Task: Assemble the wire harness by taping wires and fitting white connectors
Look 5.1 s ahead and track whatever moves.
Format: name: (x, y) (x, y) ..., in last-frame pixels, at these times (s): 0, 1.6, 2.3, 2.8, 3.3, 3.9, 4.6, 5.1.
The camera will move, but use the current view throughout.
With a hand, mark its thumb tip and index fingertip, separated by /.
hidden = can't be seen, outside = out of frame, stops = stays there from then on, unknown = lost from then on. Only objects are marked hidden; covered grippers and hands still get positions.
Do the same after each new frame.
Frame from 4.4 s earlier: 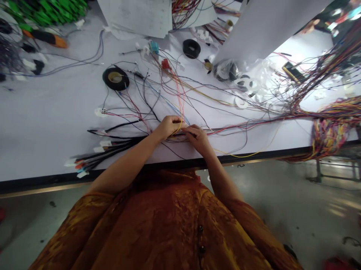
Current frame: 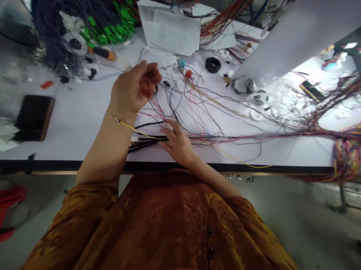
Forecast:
yellow-orange wire: (144, 134) (154, 161) (157, 142) hidden hidden hidden hidden hidden
thin wire with metal terminal: hidden hidden hidden (184, 86) (171, 76) (154, 78) (145, 85) (153, 87)
right hand: (161, 141)/(160, 133) (162, 167)/(160, 167) (200, 125)/(197, 125) (192, 128)/(188, 131) (193, 124)/(197, 117) (147, 85)/(148, 85) (146, 86)/(146, 84) (154, 89)/(152, 89)

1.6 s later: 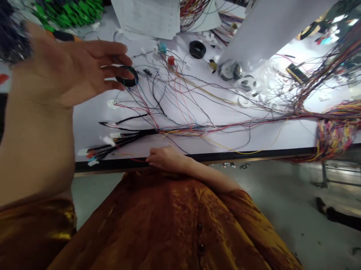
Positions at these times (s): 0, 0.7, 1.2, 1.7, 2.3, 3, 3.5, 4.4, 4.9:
white connector with wires: (112, 103) (112, 103) (112, 103) hidden hidden hidden (108, 100) (110, 88) (110, 89)
yellow-orange wire: (138, 157) (139, 136) hidden hidden hidden hidden hidden hidden hidden
thin wire with metal terminal: hidden hidden (163, 72) (145, 60) (123, 61) (115, 72) (124, 73) (127, 86) (127, 89)
right hand: (148, 162)/(147, 162) (186, 114)/(183, 115) (178, 118)/(174, 122) (180, 114)/(183, 107) (116, 71)/(118, 71) (117, 73)/(117, 71) (126, 76)/(124, 76) (128, 86)/(134, 91) (127, 89)/(131, 93)

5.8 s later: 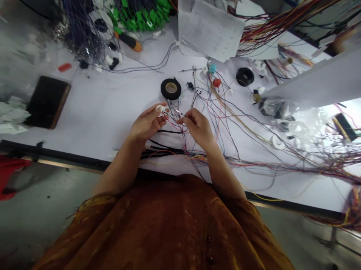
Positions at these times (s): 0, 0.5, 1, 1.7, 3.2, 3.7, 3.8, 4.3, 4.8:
thin wire with metal terminal: (182, 118) (183, 116) (175, 116) (176, 117) (182, 116) (178, 117) stops
left hand: (162, 107)/(166, 104) (162, 107)/(166, 105) (164, 108)/(168, 106) (165, 110)/(167, 107) (166, 109)/(167, 110) (168, 110)/(168, 112) (168, 110)/(168, 112) (168, 108)/(167, 112) (170, 112)/(169, 113)
right hand: (184, 117)/(186, 121) (185, 116)/(187, 120) (175, 118)/(176, 121) (175, 118)/(176, 122) (184, 117)/(184, 121) (180, 119)/(180, 123) (179, 120)/(179, 123) (178, 118)/(178, 124) (174, 118)/(174, 125)

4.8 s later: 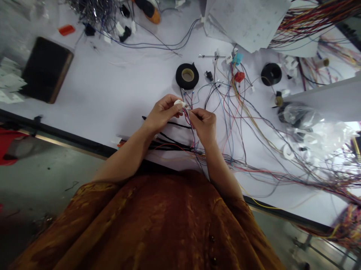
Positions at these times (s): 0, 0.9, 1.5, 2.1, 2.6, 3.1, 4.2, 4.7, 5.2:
white connector with wires: (179, 105) (170, 99) (165, 100) (161, 107) (163, 105) (157, 109) (164, 112) stops
thin wire with metal terminal: (189, 111) (194, 118) hidden hidden hidden hidden hidden hidden hidden
left hand: (185, 105)/(182, 105) (174, 94)/(175, 94) (170, 85)/(172, 90) (171, 97)/(170, 100) (166, 93)/(168, 94) (162, 96)/(166, 88) (175, 100)/(173, 97) (176, 103)/(174, 98) (174, 96)/(174, 97)
right hand: (188, 111)/(187, 119) (193, 124)/(191, 122) (209, 139)/(201, 137) (237, 55)/(235, 68) (174, 122)/(172, 127) (237, 97)/(232, 95) (217, 75)/(213, 74) (218, 83)/(217, 81) (256, 94)/(258, 95)

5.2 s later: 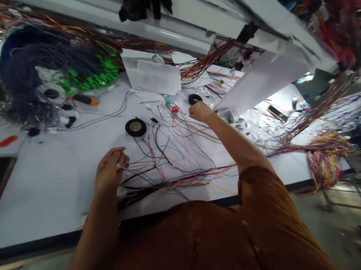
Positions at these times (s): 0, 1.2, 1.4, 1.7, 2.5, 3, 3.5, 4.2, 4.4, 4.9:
white connector with wires: (120, 167) (120, 169) (115, 170) (116, 173) (116, 178) (119, 178) (119, 182) (121, 170) stops
small black connector with wires: (154, 120) (157, 96) (104, 146) (110, 151) (125, 165) (128, 165) (132, 165) (129, 156) (127, 158) (128, 154)
black tape roll with tan core: (135, 127) (135, 127) (135, 127) (135, 127) (135, 127) (135, 127) (144, 127) (148, 127) stops
black wire: (157, 144) (157, 144) (157, 144) (157, 144) (156, 145) (159, 149) (169, 150) (143, 150) (133, 150) (141, 154)
left hand: (123, 150)/(124, 150) (117, 151)/(129, 150) (103, 151)/(122, 145) (116, 151)/(123, 155) (117, 158)/(129, 167) (124, 157)/(132, 168) (129, 158)/(135, 167) (118, 152)/(132, 154) (115, 151)/(128, 153) (115, 151)/(128, 152)
right hand: (191, 116)/(192, 117) (149, 109)/(151, 121) (130, 155)/(135, 162) (145, 171)/(150, 177) (158, 155)/(156, 153) (166, 159)/(164, 160) (170, 145)/(173, 147) unknown

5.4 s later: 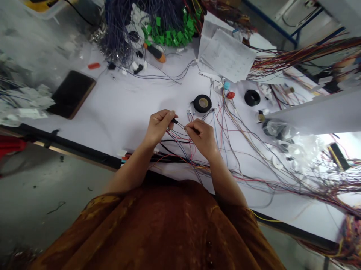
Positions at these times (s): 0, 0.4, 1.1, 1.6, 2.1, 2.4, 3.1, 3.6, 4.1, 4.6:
white connector with wires: (168, 128) (166, 124) (162, 115) (169, 115) (176, 115) stops
small black connector with wires: (174, 121) (177, 125) (161, 117) (156, 116) (176, 105) (177, 106) stops
black wire: (189, 128) (188, 128) (174, 127) (170, 130) hidden hidden hidden hidden hidden hidden
left hand: (175, 111)/(177, 118) (180, 115)/(179, 123) (174, 112)/(170, 105) (167, 112)/(160, 102) (187, 124)/(185, 125) (188, 125)/(183, 131) (188, 125)/(183, 133) (188, 125)/(183, 133) (188, 125)/(183, 132) (188, 129)/(187, 131)
right hand: (187, 128)/(186, 133) (182, 126)/(182, 132) (173, 126)/(174, 130) (173, 134)/(172, 135) (186, 132)/(182, 138) (186, 124)/(186, 124) (179, 102)/(181, 109) (177, 100)/(182, 108) (176, 99)/(181, 107) (185, 134)/(183, 140)

